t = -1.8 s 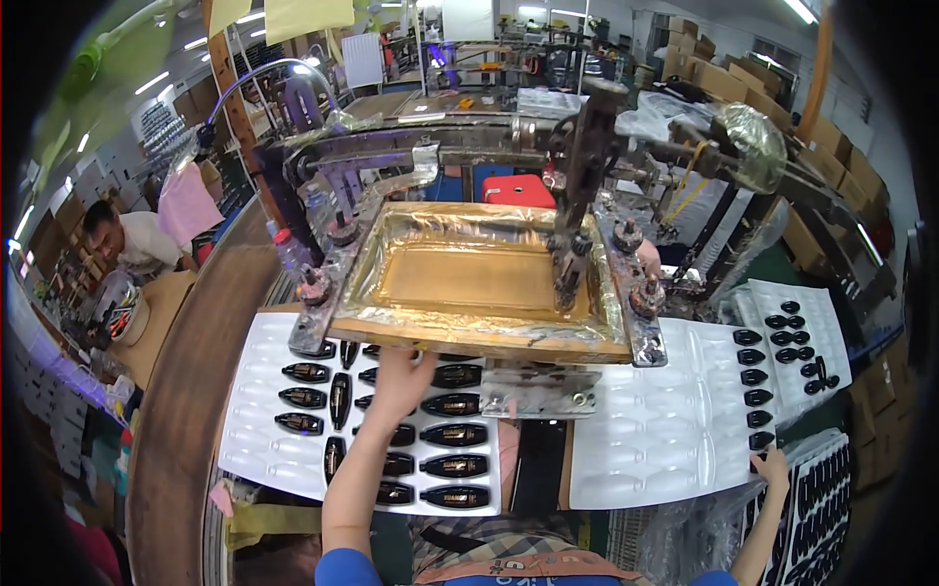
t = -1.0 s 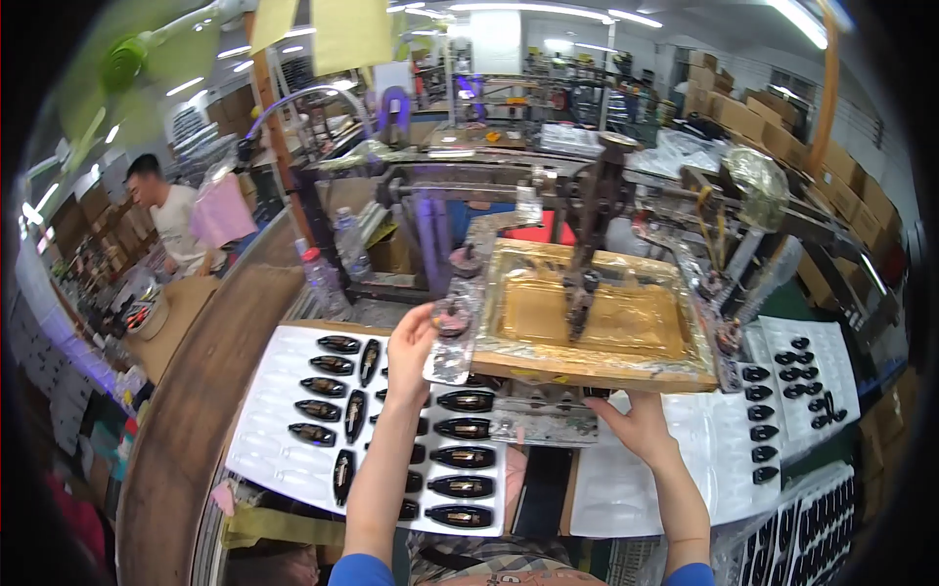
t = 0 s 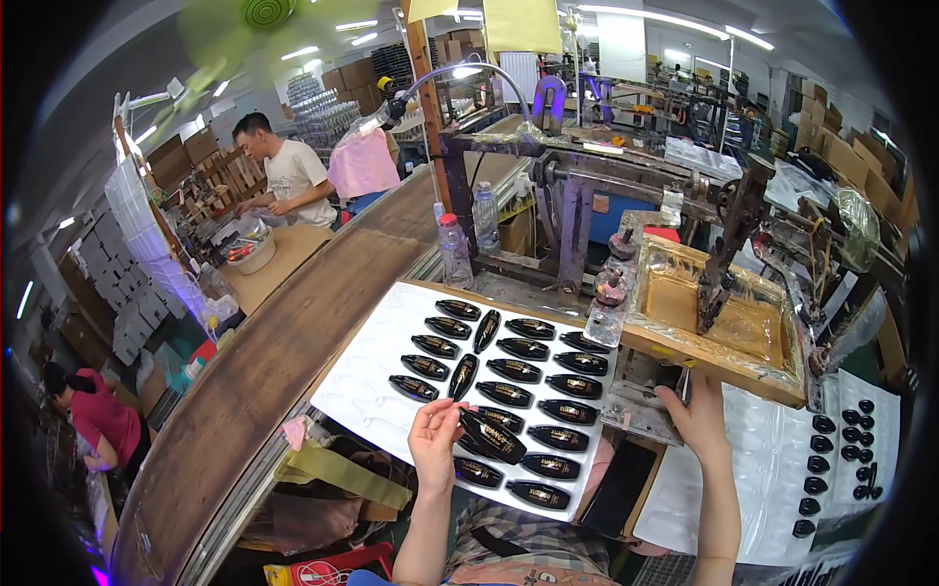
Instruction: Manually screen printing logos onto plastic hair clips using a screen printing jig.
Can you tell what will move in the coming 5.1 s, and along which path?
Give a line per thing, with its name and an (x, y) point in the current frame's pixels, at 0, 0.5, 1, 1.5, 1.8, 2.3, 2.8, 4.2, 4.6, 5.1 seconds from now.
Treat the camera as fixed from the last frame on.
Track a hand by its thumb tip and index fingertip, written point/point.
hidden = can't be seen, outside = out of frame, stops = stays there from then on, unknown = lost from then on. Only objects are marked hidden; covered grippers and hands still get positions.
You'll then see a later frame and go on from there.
glossy black oval plastic piece: (491, 435) (494, 450) (537, 485) (556, 503) (559, 511) (558, 513) (557, 520) (547, 513) (554, 499) (536, 478)
left hand: (452, 413)/(448, 402) (451, 425)/(449, 414) (491, 457)/(483, 441) (504, 506)/(501, 489) (505, 518)/(504, 502) (505, 521)/(503, 507) (505, 524)/(501, 509) (494, 514)/(485, 500) (498, 499)/(494, 486) (485, 464)/(493, 450)
right hand: (663, 394)/(687, 359) (670, 425)/(702, 387) (567, 528)/(596, 486) (607, 516)/(617, 483) (615, 519)/(621, 486) (614, 523)/(621, 488) (617, 527)/(621, 496) (602, 528)/(612, 495) (602, 514)/(613, 483) (565, 505)/(574, 477)

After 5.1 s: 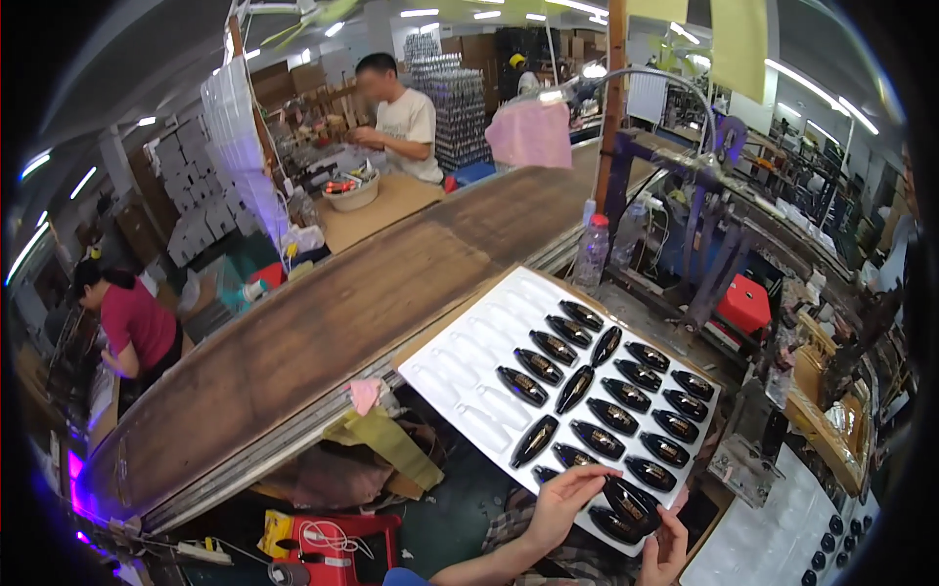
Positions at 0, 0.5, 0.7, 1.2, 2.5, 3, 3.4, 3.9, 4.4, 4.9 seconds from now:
glossy black oval plastic piece: (632, 504) (510, 441) (503, 398) (494, 396) (525, 404) stops
glossy black oval plastic piece: hidden hidden hidden hidden hidden hidden (658, 394) (689, 497) (691, 537) (702, 544)
glossy black oval plastic piece: (808, 579) (808, 579) (808, 579) (808, 579) hidden (819, 500) hidden hidden hidden hidden
left hand: (597, 481)/(608, 468) (481, 423)/(476, 409) (472, 383)/(471, 372) (473, 377)/(475, 371) (693, 335)/(703, 338) (721, 323)/(729, 329) (652, 343)/(642, 357) (696, 452)/(686, 458) (706, 516)/(698, 504) (702, 498)/(712, 496)
right hand: (655, 536)/(672, 510) (633, 546)/(623, 536) (724, 535)/(659, 556) (660, 549)/(623, 555) unknown

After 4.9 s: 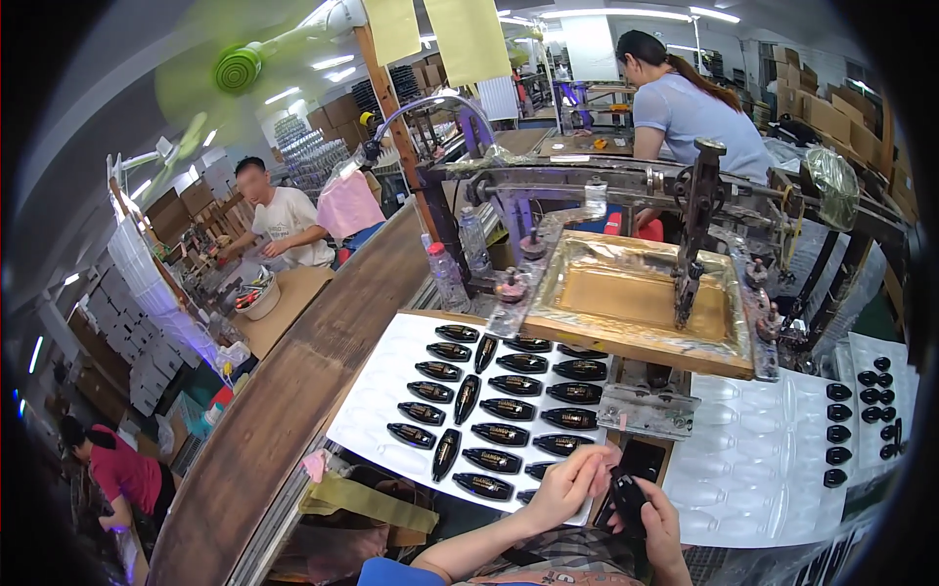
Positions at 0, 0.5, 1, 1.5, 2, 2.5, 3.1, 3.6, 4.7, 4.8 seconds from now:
glossy black oval plastic piece: (629, 501) (718, 463) (753, 422) hidden hidden hidden hidden (565, 333) (421, 334) (419, 334)
glossy black oval plastic piece: hidden hidden hidden (471, 394) (400, 447) (413, 444) stops
glossy black oval plastic piece: (835, 478) (835, 478) (835, 478) (835, 478) (835, 478) (840, 456) (798, 419) hidden hidden hidden
left hand: (598, 461)/(613, 455) (586, 385)/(587, 386) (620, 301)/(616, 285) (431, 379)/(433, 372) (374, 440)/(374, 437) (385, 424)/(380, 417) (635, 327)/(636, 315) (546, 298)/(549, 287) (398, 323)/(397, 324) (395, 327)/(394, 327)
right hand: (645, 503)/(633, 480) (722, 475)/(743, 447) (733, 449)/(760, 408) (652, 395)/(671, 367) (753, 422)/(772, 385) (832, 468)/(854, 462) (788, 440)/(805, 413) (665, 392)/(677, 366) (834, 442)/(837, 444) (834, 442)/(837, 445)

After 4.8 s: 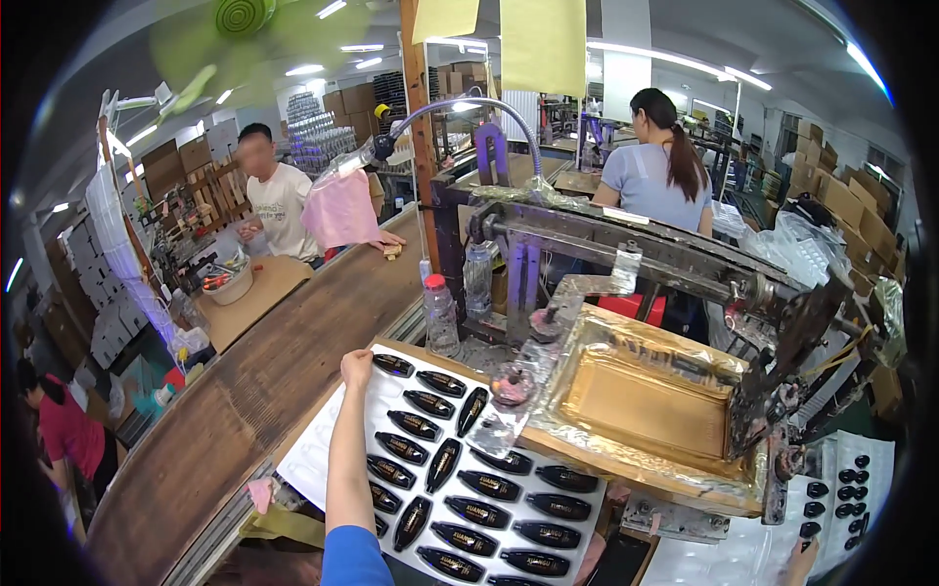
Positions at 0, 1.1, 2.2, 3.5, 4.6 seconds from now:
glossy black oval plastic piece: (805, 546) hidden hidden hidden (355, 402)
left hand: (366, 352)/(366, 351) (594, 388)/(604, 375) (348, 361)/(348, 359) (593, 390)/(602, 374) (347, 367)/(346, 362)
right hand: (804, 538)/(806, 539) (702, 516)/(717, 494) (775, 524)/(789, 509) (673, 510)/(683, 481) (795, 502)/(813, 495)

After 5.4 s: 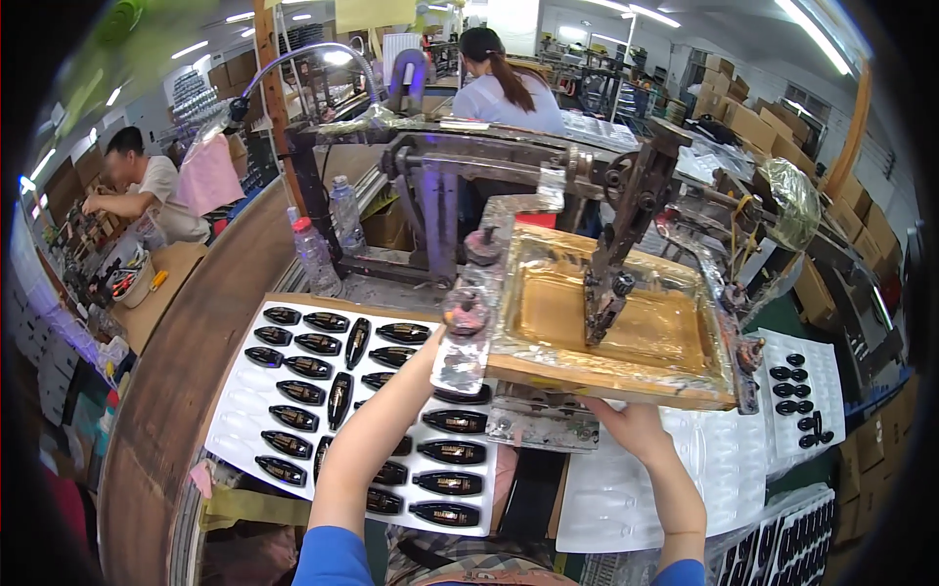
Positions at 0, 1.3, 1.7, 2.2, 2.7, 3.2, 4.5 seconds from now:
glossy black oval plastic piece: hidden hidden hidden (437, 314) (238, 397) (258, 391) hidden
left hand: (490, 295)/(496, 291) (289, 327)/(288, 315) (469, 340)/(476, 314) (427, 288)/(428, 270) (219, 382)/(218, 376) (234, 385)/(232, 373) (441, 376)/(418, 356)
right hand: (589, 408)/(600, 378) (740, 386)/(753, 378) (745, 385)/(751, 374) (594, 395)/(601, 374) (636, 418)/(658, 382) (667, 457)/(685, 430) (778, 400)/(797, 409)

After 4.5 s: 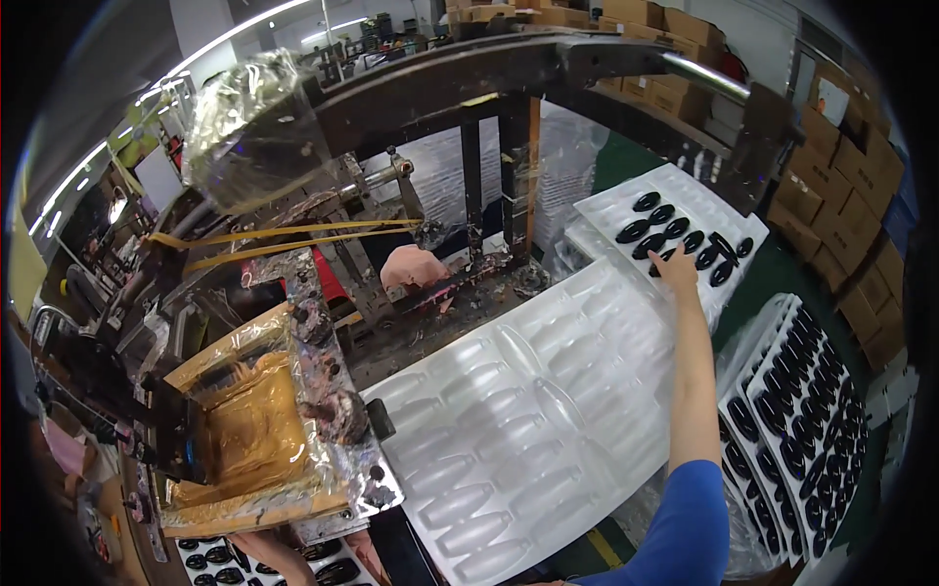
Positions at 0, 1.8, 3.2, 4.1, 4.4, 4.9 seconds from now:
glossy black oval plastic piece: (663, 262) (498, 372) hidden hidden hidden hidden
glossy black oval plastic piece: hidden (384, 483) hidden hidden hidden (429, 425)
left hand: (225, 523)/(217, 507) (256, 493)/(239, 475) (169, 584)/(174, 583) outside outside (243, 475)/(232, 447)
right hand: (649, 253)/(682, 244) (498, 322)/(480, 320) (313, 479)/(290, 451) (404, 429)/(406, 407) (435, 450)/(426, 422) (414, 457)/(403, 403)

